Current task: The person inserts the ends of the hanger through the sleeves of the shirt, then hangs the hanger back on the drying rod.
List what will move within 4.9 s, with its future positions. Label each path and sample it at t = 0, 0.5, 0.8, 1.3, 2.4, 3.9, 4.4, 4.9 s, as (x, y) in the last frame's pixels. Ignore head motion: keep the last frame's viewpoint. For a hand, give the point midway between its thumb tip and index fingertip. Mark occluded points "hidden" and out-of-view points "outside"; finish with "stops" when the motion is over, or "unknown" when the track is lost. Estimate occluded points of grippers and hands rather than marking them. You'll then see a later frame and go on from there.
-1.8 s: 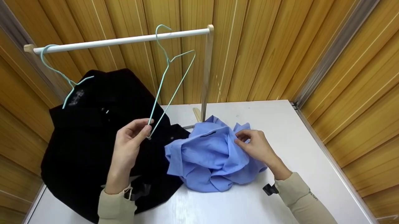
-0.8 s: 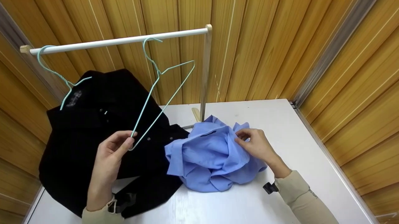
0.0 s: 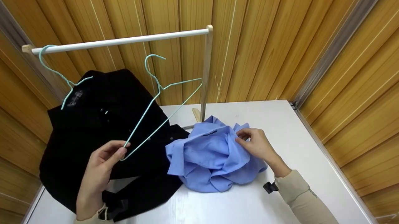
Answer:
mint green wire hanger: (161, 90) (155, 92) (155, 95) (152, 98) (178, 134) (193, 127) (199, 127) (202, 128)
left hand: (129, 149) (122, 153) (120, 154) (116, 157) (122, 161) (140, 153) (149, 153) (153, 153)

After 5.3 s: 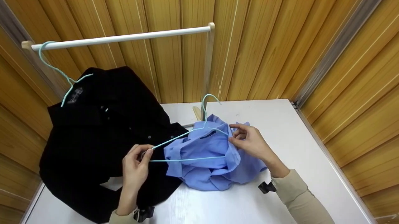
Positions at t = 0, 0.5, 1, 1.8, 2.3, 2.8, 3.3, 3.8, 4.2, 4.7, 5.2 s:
mint green wire hanger: (206, 127) (209, 128) (211, 130) (213, 134) (218, 136) (220, 135) (224, 132) (228, 130) stops
left hand: (157, 150) (161, 150) (161, 150) (163, 151) (168, 150) (171, 150) (175, 151) (173, 150) (173, 154) (182, 160) (183, 161)
right hand: (232, 135) (230, 135) (229, 136) (227, 143) (226, 142) (227, 139) (228, 135) (232, 133) stops

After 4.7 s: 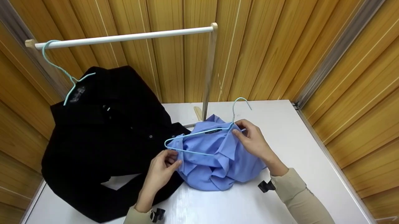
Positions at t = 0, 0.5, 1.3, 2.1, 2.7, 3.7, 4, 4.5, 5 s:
left hand: (183, 159) (184, 161) (179, 158) (171, 153) (168, 150) (167, 147) (168, 147) (170, 147) (174, 148)

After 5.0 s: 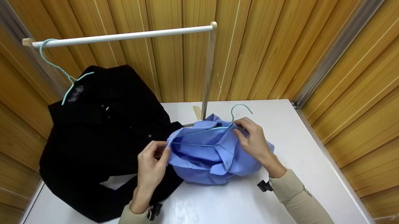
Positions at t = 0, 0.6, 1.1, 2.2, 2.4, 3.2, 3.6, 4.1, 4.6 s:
mint green wire hanger: (230, 127) (227, 128) (223, 129) (217, 129) (214, 130) stops
light blue collared shirt: (216, 151) (216, 152) (215, 154) (211, 156) (209, 156) (208, 156) (208, 156) (207, 158) (207, 159)
left hand: (173, 148) (182, 148) (189, 148) (202, 149) (204, 149) (203, 149) (198, 146) (189, 142) (190, 144)
right hand: (236, 129) (232, 130) (229, 131) (222, 132) (220, 132) stops

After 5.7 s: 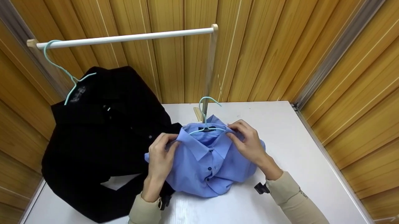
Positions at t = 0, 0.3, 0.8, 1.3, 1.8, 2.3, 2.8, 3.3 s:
mint green wire hanger: (206, 129) (207, 129) (208, 128) (209, 128) (211, 128) (202, 123) (190, 116) (179, 111)
light blue collared shirt: (205, 159) (205, 160) (207, 159) (208, 159) (209, 159) (204, 157) (198, 152) (192, 149)
left hand: (183, 141) (184, 142) (175, 144) (172, 149) (172, 151) (166, 150) (155, 148) (146, 146)
right hand: (230, 134) (232, 134) (233, 133) (234, 132) (235, 132) (240, 129) (245, 129) (246, 129)

